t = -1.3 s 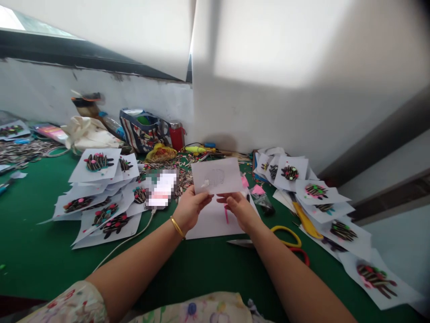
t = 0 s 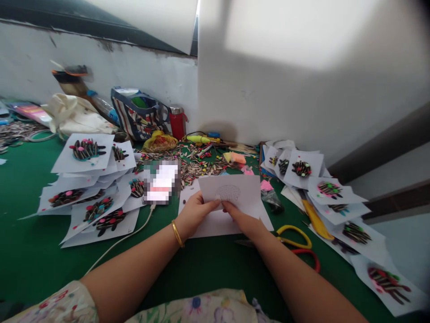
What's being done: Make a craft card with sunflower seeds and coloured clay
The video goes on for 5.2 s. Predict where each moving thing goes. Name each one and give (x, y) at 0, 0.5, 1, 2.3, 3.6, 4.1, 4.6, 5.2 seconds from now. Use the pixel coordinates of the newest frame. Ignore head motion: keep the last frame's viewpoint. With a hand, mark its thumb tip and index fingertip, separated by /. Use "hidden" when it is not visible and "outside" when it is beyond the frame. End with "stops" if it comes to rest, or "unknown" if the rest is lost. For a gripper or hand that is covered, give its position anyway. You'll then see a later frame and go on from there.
left hand: (221, 201)/(221, 192) (221, 201)/(220, 193) (219, 199)/(219, 192) (216, 194)/(218, 191) (218, 196)/(220, 191) stops
right hand: (224, 201)/(223, 204) (223, 200)/(219, 202) (222, 203)/(218, 200) (221, 204)/(220, 211) stops

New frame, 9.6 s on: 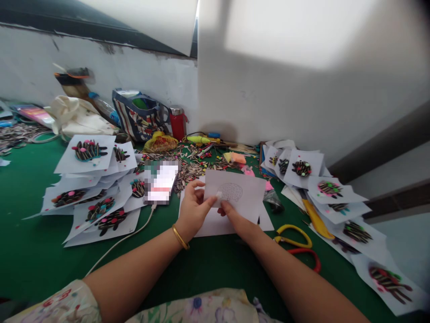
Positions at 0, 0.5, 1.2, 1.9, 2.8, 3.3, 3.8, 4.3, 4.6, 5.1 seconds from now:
left hand: (216, 196)/(204, 186) (215, 194)/(203, 181) (216, 197)/(204, 181) (217, 199)/(208, 181) (220, 203)/(225, 188) stops
right hand: (223, 201)/(218, 207) (222, 202)/(218, 210) (221, 204)/(217, 211) (226, 198)/(221, 207) (227, 198)/(223, 197) (227, 198)/(220, 197) (228, 198)/(223, 196) stops

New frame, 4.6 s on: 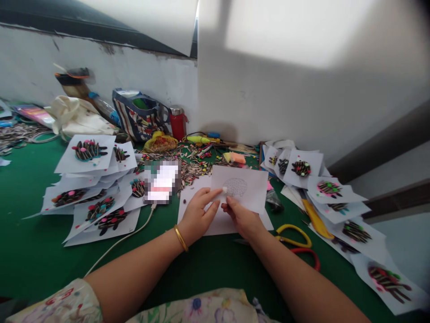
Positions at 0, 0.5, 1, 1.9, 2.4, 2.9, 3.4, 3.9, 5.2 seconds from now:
left hand: (217, 201)/(223, 189) (219, 202)/(225, 190) (218, 202)/(224, 188) (218, 202)/(223, 191) (216, 201)/(215, 193) (217, 201)/(216, 195) (217, 200)/(215, 194) (217, 200)/(214, 192) (217, 199)/(212, 192)
right hand: (228, 197)/(227, 195) (228, 197)/(226, 195) (227, 197)/(224, 195) (228, 196)/(227, 194) (226, 199)/(223, 201) (224, 199)/(221, 207) (225, 200)/(223, 212) (226, 198)/(223, 209) (224, 202)/(223, 217)

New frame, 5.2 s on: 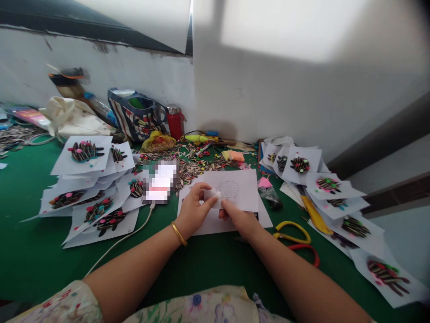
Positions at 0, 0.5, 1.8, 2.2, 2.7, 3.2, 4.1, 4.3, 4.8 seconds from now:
left hand: (215, 198)/(210, 191) (216, 200)/(210, 191) (216, 198)/(210, 187) (211, 192)/(209, 185) (214, 195)/(202, 177) (213, 192)/(196, 172) (209, 188)/(211, 185) (215, 193)/(216, 193) (217, 195)/(219, 193)
right hand: (223, 201)/(222, 215) (220, 202)/(221, 219) (218, 202)/(220, 219) (220, 201)/(219, 218) (220, 199)/(216, 204) (219, 201)/(215, 202) (222, 198)/(220, 210) stops

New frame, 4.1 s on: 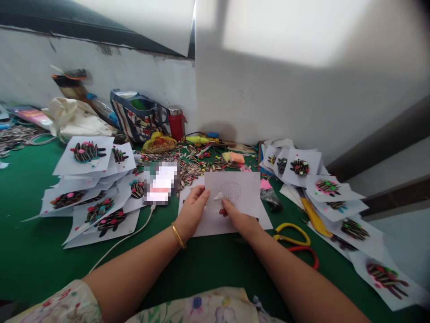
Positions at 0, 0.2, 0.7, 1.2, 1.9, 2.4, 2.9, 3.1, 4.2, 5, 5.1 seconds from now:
left hand: (210, 190)/(212, 186) (216, 195)/(216, 194) (218, 197)/(219, 195) (215, 194)/(215, 200) (217, 196)/(218, 196) (216, 195)/(217, 193) (217, 198)/(217, 193) (217, 197)/(218, 193) (221, 201)/(215, 201) (216, 196)/(215, 200) (217, 196)/(217, 196)

